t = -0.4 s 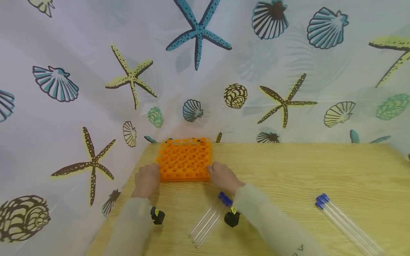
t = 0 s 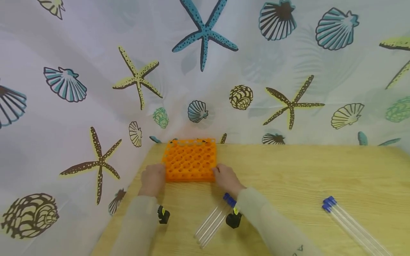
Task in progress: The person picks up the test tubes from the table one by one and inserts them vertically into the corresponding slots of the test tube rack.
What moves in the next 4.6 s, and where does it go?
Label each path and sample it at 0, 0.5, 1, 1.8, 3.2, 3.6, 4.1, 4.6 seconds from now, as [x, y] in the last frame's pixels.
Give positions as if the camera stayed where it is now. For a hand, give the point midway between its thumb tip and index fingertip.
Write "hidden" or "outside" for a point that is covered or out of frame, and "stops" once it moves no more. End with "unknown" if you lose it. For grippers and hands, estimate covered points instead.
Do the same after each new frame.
orange test tube rack: [190, 161] [196, 160] [204, 161] [219, 162] [246, 163] [255, 164] [266, 166] [275, 168]
left hand: [166, 169] [173, 171] [181, 171] [197, 173] [223, 174] [232, 175] [241, 175] [249, 179]
right hand: [214, 170] [222, 171] [231, 171] [248, 173] [275, 176] [284, 177] [295, 179] [307, 183]

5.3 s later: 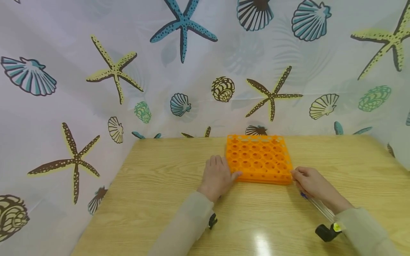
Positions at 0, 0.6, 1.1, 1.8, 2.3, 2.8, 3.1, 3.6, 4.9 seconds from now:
clear test tube with blue cap: [333, 211] [333, 211] [333, 211] [333, 211] [333, 211] [333, 211] [333, 210] [332, 209] [324, 188]
right hand: [289, 173] [288, 173] [288, 174] [289, 171] [307, 174] [315, 190] [316, 190] [315, 189] [309, 166]

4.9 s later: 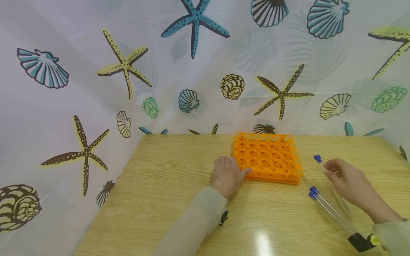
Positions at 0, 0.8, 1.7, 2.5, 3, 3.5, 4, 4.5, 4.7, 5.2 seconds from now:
clear test tube with blue cap: [334, 189] [318, 169] [304, 157] [300, 160] stops
right hand: [319, 167] [315, 152] [306, 145] [302, 150] [301, 152] [302, 153] [305, 152] [314, 156] [316, 160] [319, 170]

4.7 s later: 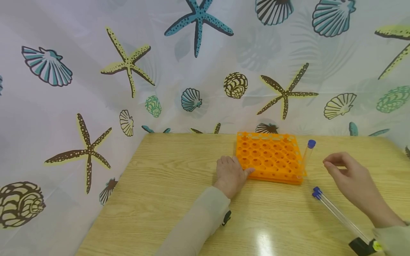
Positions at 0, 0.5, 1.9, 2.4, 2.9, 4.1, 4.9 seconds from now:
clear test tube with blue cap: [343, 218] [343, 218] [344, 218] [345, 217] [348, 217] [343, 201] [334, 183]
right hand: [320, 160] [323, 170] [326, 199] [327, 199] [329, 198] [325, 182] [320, 166]

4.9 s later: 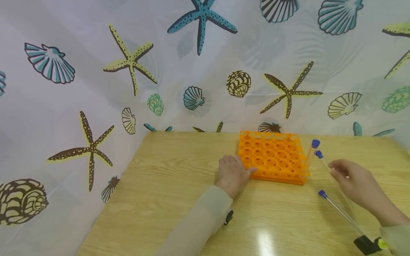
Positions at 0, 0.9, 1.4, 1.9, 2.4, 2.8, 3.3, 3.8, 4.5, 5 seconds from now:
clear test tube with blue cap: [338, 184] [323, 164] [314, 150] [312, 147] [307, 149] [306, 151] stops
right hand: [323, 166] [319, 149] [316, 140] [312, 141] [308, 141] [306, 142] [306, 146] [305, 147] [314, 150] [325, 162]

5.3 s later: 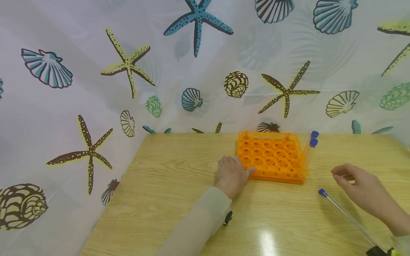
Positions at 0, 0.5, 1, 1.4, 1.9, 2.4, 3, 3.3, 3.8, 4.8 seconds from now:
clear test tube with blue cap: [350, 220] [350, 220] [351, 220] [350, 221] [348, 217] [345, 205] [334, 181] [329, 172] [319, 158] [305, 140]
right hand: [326, 172] [328, 188] [329, 199] [329, 201] [328, 199] [326, 184] [319, 162] [314, 156] [311, 145] [306, 132]

